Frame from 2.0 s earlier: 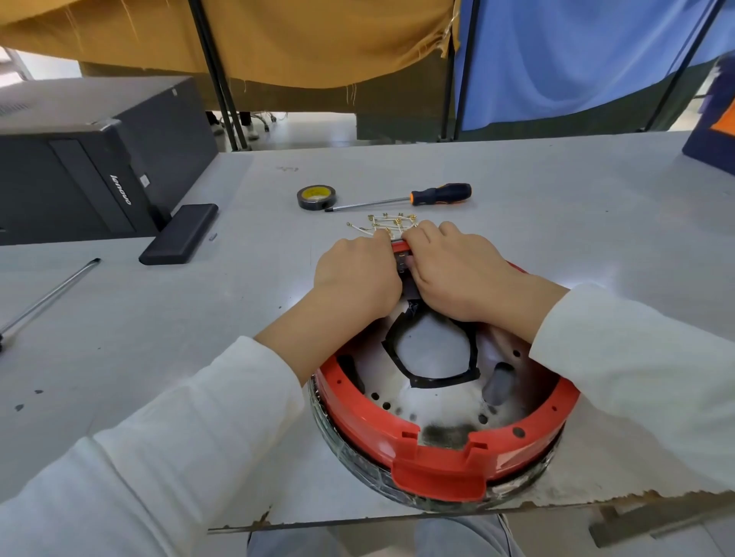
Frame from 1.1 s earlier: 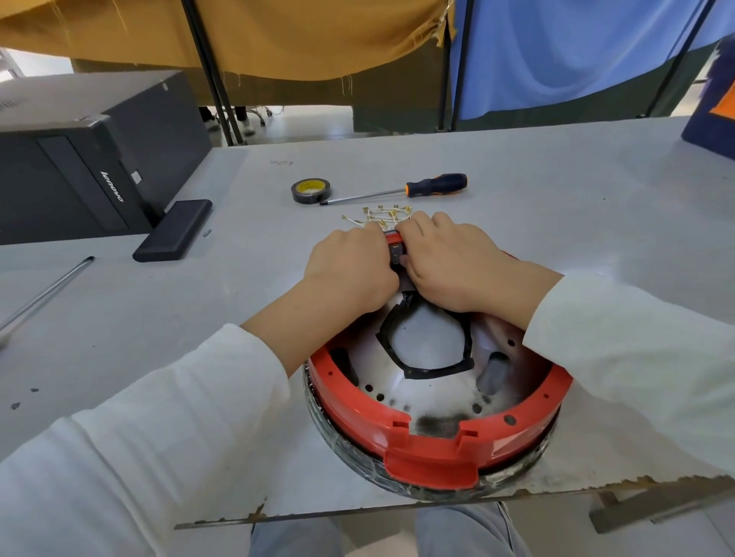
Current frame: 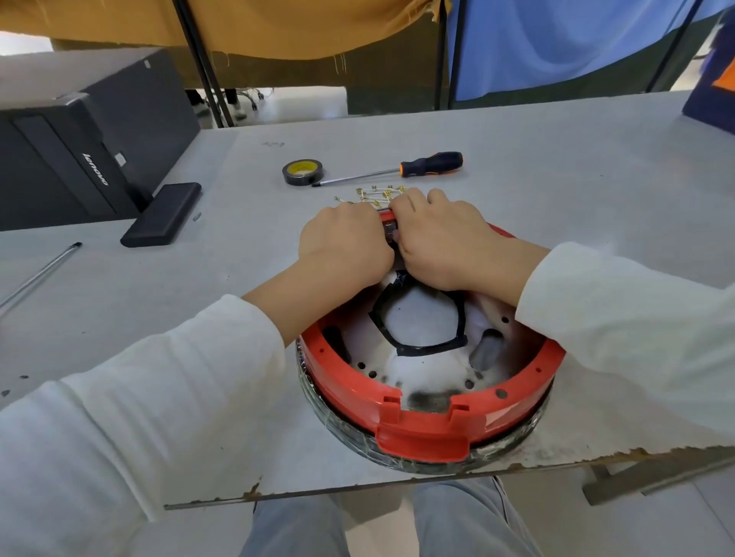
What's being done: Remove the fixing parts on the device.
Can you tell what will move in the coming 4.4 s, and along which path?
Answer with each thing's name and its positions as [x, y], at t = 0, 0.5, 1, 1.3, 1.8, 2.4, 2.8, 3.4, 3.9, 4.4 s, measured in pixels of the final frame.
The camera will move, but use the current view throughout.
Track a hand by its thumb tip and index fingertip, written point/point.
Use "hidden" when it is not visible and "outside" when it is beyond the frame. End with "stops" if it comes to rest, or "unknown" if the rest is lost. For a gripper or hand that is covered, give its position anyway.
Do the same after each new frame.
round red-rimmed metal cooker base: [425, 338] [428, 345] [427, 341] [407, 350] [403, 357] [398, 358] [403, 360] [404, 370] stops
small gray terminal block: [390, 230] [383, 210] [383, 195] [365, 184] [363, 201] [360, 219] [360, 219] hidden hidden hidden
left hand: [368, 235]/[363, 226] [362, 228]/[362, 223] [371, 236]/[370, 202] [349, 234]/[350, 227] [323, 246]/[332, 234] [320, 244]/[331, 239] [344, 253]/[348, 228] [349, 242]/[352, 228] [354, 244]/[365, 223] [356, 245]/[367, 227]
right hand: [400, 230]/[401, 207] [393, 220]/[396, 209] [373, 185]/[386, 187] [349, 187]/[362, 180] [359, 226]/[357, 221] [354, 205]/[362, 212] [372, 239]/[363, 235] [377, 232]/[368, 229] [383, 243]/[359, 224] [383, 244]/[376, 240]

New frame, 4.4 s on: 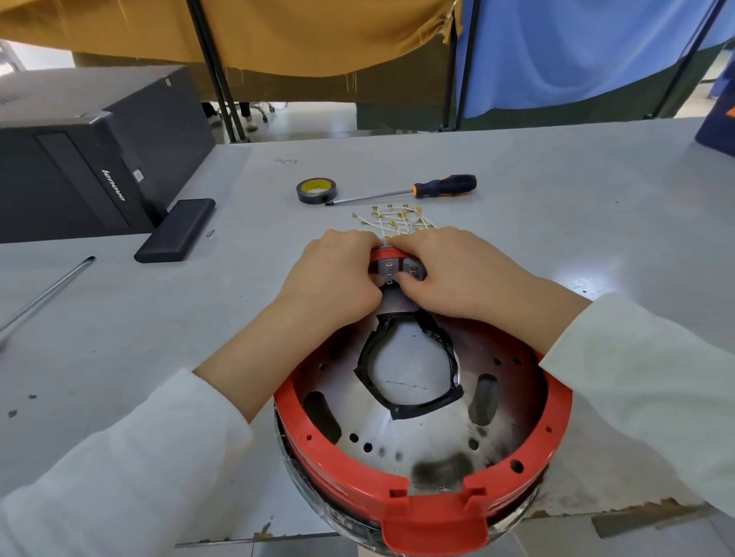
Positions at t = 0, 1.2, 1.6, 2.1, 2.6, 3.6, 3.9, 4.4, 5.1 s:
round red-rimmed metal cooker base: [420, 397] [420, 389] [419, 384] [419, 388] [419, 387] [414, 380] stops
right hand: [400, 270]/[392, 265] [397, 265]/[389, 255] [399, 263]/[382, 251] [396, 263]/[387, 255] [398, 263]/[385, 257] [394, 259]/[391, 253] stops

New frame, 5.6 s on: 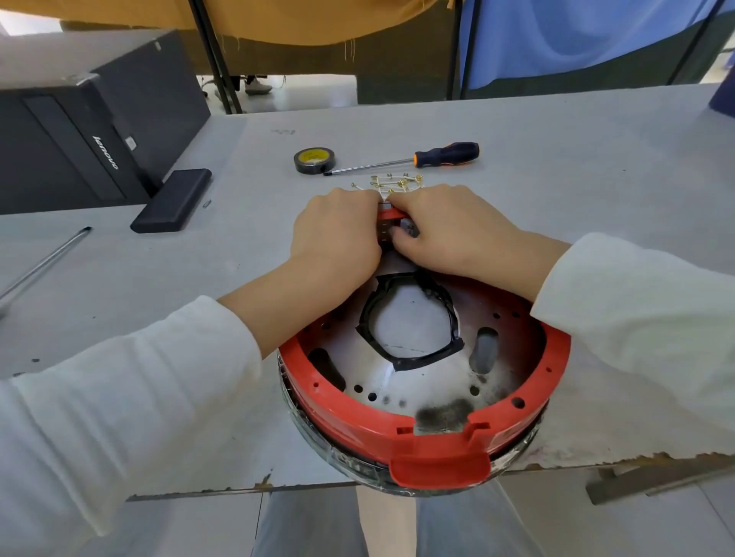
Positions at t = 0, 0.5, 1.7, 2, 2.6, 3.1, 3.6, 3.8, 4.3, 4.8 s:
small gray terminal block: [385, 218] [379, 196] [396, 191] [380, 191] [381, 192] [379, 198] [379, 198] [379, 198] hidden hidden
small gray terminal block: [409, 226] [409, 226] [409, 226] [409, 226] [409, 226] [409, 226] [409, 226] [409, 226] [393, 229] [394, 229]
left hand: [361, 224]/[370, 207] [359, 224]/[375, 198] [379, 221]/[376, 192] [380, 222]/[375, 188] [380, 222]/[376, 192] [382, 222]/[377, 195] [358, 227]/[376, 215] [344, 232]/[362, 223] [381, 219]/[392, 205] [381, 222]/[389, 208]
right hand: [392, 223]/[392, 218] [387, 216]/[376, 207] [410, 212]/[397, 202] [380, 214]/[377, 193] [392, 211]/[378, 184] [420, 207]/[407, 197] [396, 181]/[404, 194] [385, 207]/[395, 223] [399, 214]/[383, 202] [401, 214]/[400, 203]

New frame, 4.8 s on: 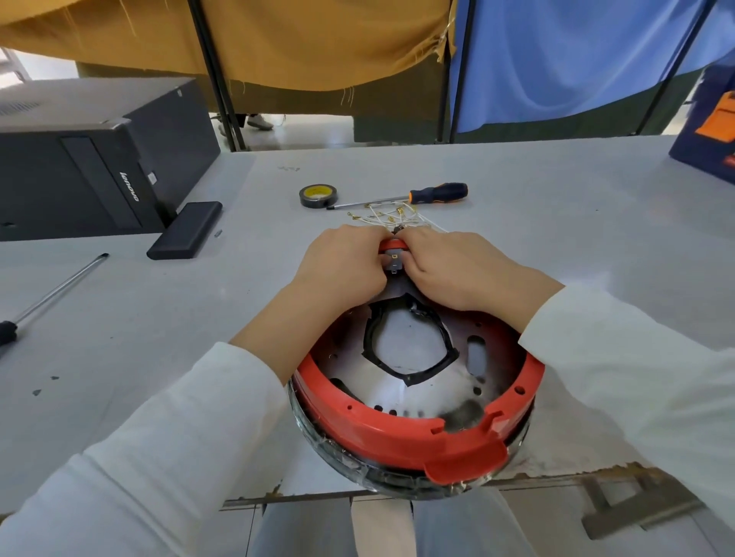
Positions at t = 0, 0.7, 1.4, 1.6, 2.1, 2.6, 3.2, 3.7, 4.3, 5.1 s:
small gray terminal block: [393, 261] [391, 257] [393, 257] [392, 257] [392, 257] [392, 250] [390, 233] [385, 228] [425, 236] hidden
small gray terminal block: [420, 255] [420, 255] [420, 255] [420, 255] [420, 255] [420, 255] [420, 255] [420, 255] [420, 255] [402, 250]
left hand: [380, 254]/[387, 242] [376, 257]/[395, 237] [379, 267]/[392, 241] [380, 256]/[390, 245] [381, 256]/[381, 248] [366, 257]/[373, 248] [364, 246]/[374, 242] [372, 243]/[386, 224] [373, 247]/[381, 240] [353, 252]/[363, 242]
right hand: [399, 248]/[397, 238] [399, 254]/[393, 234] [398, 253]/[400, 237] [397, 256]/[400, 238] [397, 254]/[403, 241] [400, 256]/[403, 238] [396, 238]/[402, 245] [383, 230]/[388, 224] [433, 241]/[419, 226] [413, 245]/[400, 248]

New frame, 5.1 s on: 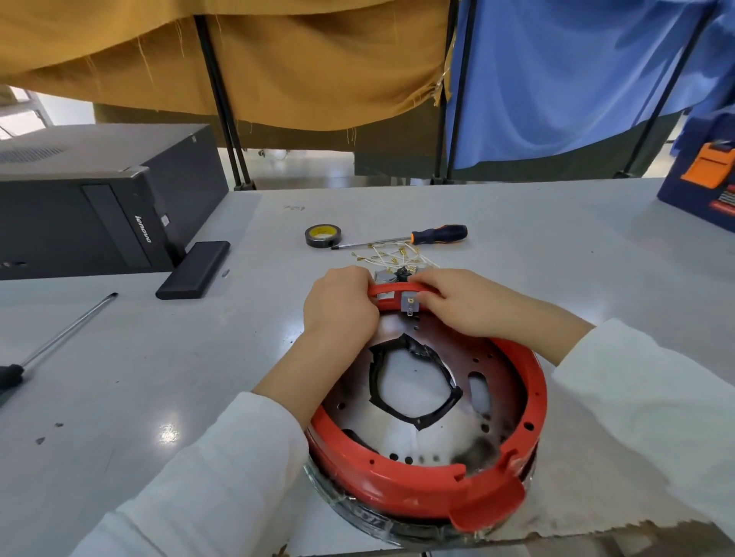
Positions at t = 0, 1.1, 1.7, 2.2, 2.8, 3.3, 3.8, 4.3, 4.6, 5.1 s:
round red-rimmed metal cooker base: [425, 409] [409, 407] [409, 405] [409, 405] [406, 404] [406, 402] [406, 408] stops
small gray terminal block: [410, 302] [394, 300] stops
left hand: [360, 296]/[369, 285] [374, 295]/[379, 284] [383, 294]/[383, 284] [378, 302]/[377, 287] [377, 304]/[371, 279] [384, 294]/[378, 284] [383, 294]/[382, 286] [375, 298]/[378, 285] [374, 290]/[375, 290] [366, 292]/[368, 285]
right hand: [418, 289]/[405, 291] [397, 286]/[385, 281] [402, 294]/[406, 293] [401, 297]/[402, 280] [399, 297]/[402, 276] [403, 296]/[406, 278] [400, 292]/[405, 276] [402, 291]/[404, 273] [403, 293]/[405, 279] [399, 297]/[404, 276]

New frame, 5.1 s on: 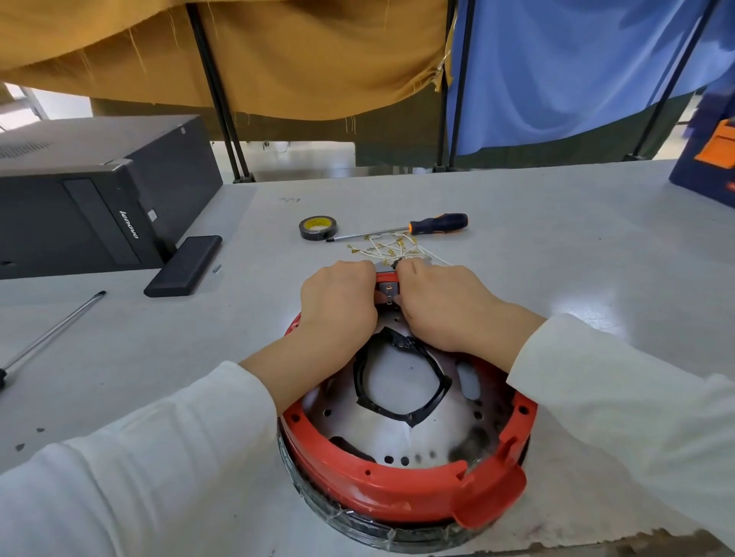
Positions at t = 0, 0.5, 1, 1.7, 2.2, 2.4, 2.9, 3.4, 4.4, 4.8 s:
round red-rimmed metal cooker base: [404, 409] [404, 404] [404, 403] [401, 403] [405, 403] [408, 403] [410, 404] [412, 400] [397, 377] [403, 347]
small gray terminal block: [387, 292] [388, 290] [388, 292] [385, 272] [386, 268] [386, 267] [389, 259] [429, 270] hidden hidden
left hand: [359, 286]/[362, 278] [361, 290]/[365, 275] [379, 292]/[367, 285] [362, 284]/[369, 281] [361, 283]/[370, 279] [361, 291]/[370, 276] [378, 297]/[383, 264] [374, 299]/[379, 268] [346, 264]/[352, 228] [330, 270]/[335, 281]
right hand: [394, 290]/[399, 268] [396, 289]/[401, 268] [398, 286]/[400, 268] [404, 287]/[401, 265] [384, 283]/[401, 276] [390, 260]/[405, 275] [378, 263]/[388, 259] [439, 274]/[425, 269] [427, 256]/[437, 275] [418, 208]/[417, 212]

